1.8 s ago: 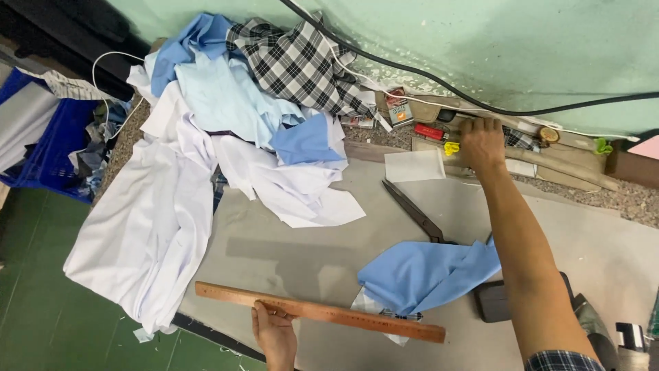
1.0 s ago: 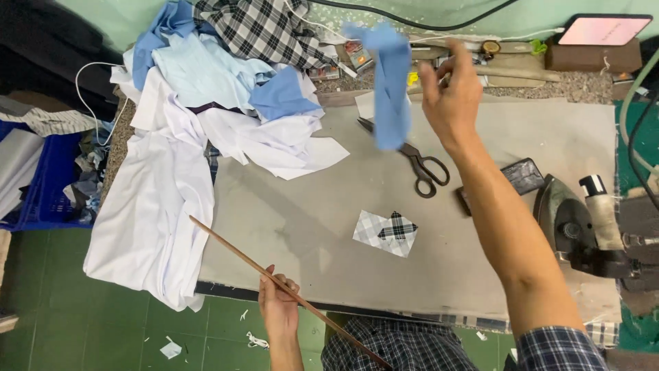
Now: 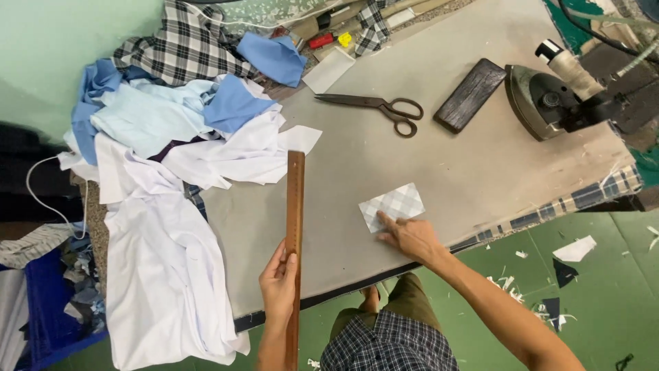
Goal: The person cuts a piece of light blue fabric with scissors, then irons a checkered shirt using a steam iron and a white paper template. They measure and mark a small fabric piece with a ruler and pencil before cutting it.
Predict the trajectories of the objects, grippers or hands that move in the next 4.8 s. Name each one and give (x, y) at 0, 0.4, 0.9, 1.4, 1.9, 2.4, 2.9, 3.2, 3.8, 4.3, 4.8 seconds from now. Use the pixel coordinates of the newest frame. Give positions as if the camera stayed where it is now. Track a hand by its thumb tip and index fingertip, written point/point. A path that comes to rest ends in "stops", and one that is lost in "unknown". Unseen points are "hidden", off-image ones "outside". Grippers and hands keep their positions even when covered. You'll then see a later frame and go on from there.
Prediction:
wooden ruler: (293, 264) (362, 228) (372, 239) (371, 236) (372, 235) (321, 231) (382, 234) (377, 226) (372, 218) stops
short yellow pencil: hidden (440, 209) (427, 211) (379, 204) (374, 202) (430, 170) (452, 163) (428, 170) (423, 176) (416, 182) hidden
left hand: (294, 257)/(282, 242) (361, 215)/(360, 221) (363, 222)/(363, 234) (363, 220)/(363, 233) (363, 219)/(363, 233) (299, 223)/(305, 228) (360, 243)/(364, 243) (364, 228)/(366, 231) (391, 216)/(343, 226) stops
right hand: (380, 237)/(380, 209) (431, 208)/(425, 195) (426, 200)/(411, 202) (377, 205)/(375, 203) (371, 202)/(369, 199) (432, 173)/(425, 169) (449, 164)/(443, 160) (428, 173)/(424, 170) (420, 176)/(416, 181) (414, 185)/(413, 185) (394, 203)/(399, 198)

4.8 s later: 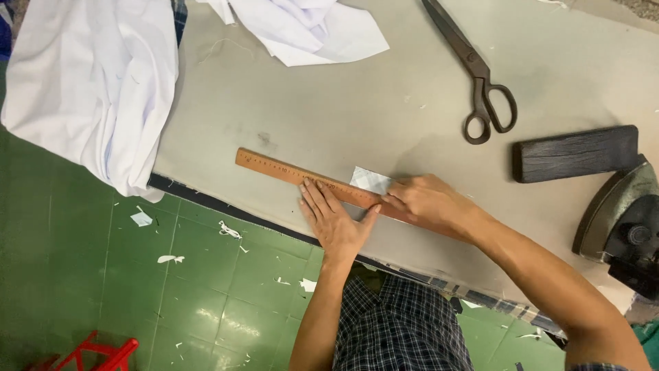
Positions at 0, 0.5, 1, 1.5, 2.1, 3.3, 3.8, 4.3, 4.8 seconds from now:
wooden ruler: (352, 195) (355, 194) (353, 194) (336, 201) (261, 186) (288, 162) (289, 162) (303, 137) (339, 203)
short yellow pencil: hidden hidden hidden (472, 211) hidden (425, 235) (415, 213) (435, 238) (370, 195)
left hand: (378, 209)/(319, 181) (378, 210)/(318, 182) (378, 209)/(318, 181) (356, 222)/(304, 181) (272, 192)/(260, 179) (325, 185)/(340, 177) (328, 188)/(340, 178) (312, 163)/(310, 161) (348, 186)/(340, 194)
right hand: (391, 202)/(400, 202) (394, 207)/(391, 205) (335, 184)/(353, 185) (476, 227)/(471, 217) outside (425, 240)/(425, 234) (423, 228)/(417, 221) (433, 244)/(436, 234) (370, 200)/(371, 195)

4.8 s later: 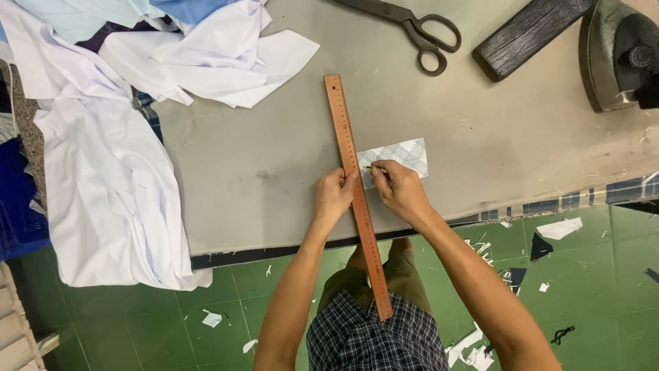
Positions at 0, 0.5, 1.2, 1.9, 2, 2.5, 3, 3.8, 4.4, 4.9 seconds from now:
wooden ruler: (358, 198) (359, 197) (357, 197) (410, 199) (410, 199) (414, 199) (332, 144) outside stops
pale checkered fabric rectangle: (394, 159) (394, 159) (394, 159) (394, 159) (394, 159) (394, 159) (394, 159) (389, 163) (373, 168) (393, 180)
short yellow pencil: (375, 169) (371, 175) (442, 197) (431, 167) (429, 168) (445, 205) (491, 196) outside stops
large dark scissors: (399, 15) (399, 15) (399, 15) (399, 15) (399, 15) (399, 15) (399, 15) (394, 22) (460, 151) (518, 231)
left hand: (352, 173)/(350, 184) (353, 172)/(350, 186) (353, 174)/(348, 186) (411, 174)/(408, 187) (412, 175)/(407, 186) (416, 175)/(414, 186) (299, 152)/(309, 156) (416, 185)/(386, 160) (392, 183)/(362, 160) (391, 203)/(355, 189)
right hand: (374, 170)/(373, 166) (369, 177)/(365, 172) (441, 200)/(438, 195) (434, 164)/(432, 164) (433, 164)/(430, 165) (449, 212)/(446, 207) (494, 205)/(491, 196) (435, 58)/(413, 33) (490, 194)/(473, 186) (560, 258)/(544, 250)

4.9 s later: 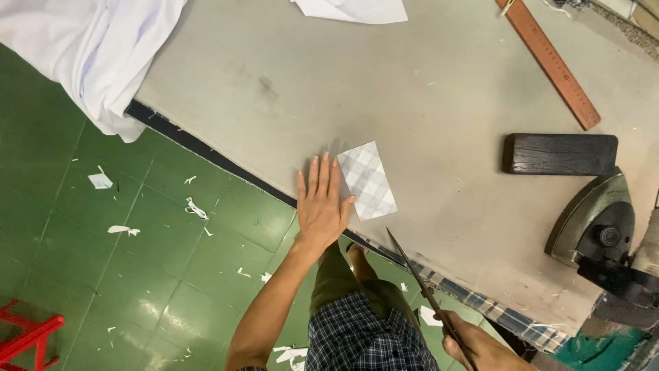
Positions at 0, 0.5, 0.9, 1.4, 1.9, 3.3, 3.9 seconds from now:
pale checkered fabric rectangle: (368, 181) (368, 181) (368, 181) (368, 181) (366, 181) (363, 174) (363, 163)
large dark scissors: (426, 292) (395, 257) (393, 257) (392, 255) (385, 233) (429, 222) (439, 73)
left hand: (354, 195)/(335, 161) (355, 192)/(344, 161) (354, 191)/(344, 161) (355, 191)/(343, 160) (358, 192)/(344, 156) (348, 180)/(337, 147) (349, 171)/(336, 168)
right hand: (440, 333)/(429, 320) (400, 294)/(392, 286) (396, 294)/(391, 290) (395, 296)/(394, 295) (385, 268)/(381, 265) (414, 252)/(414, 239) (449, 65)/(458, 37)

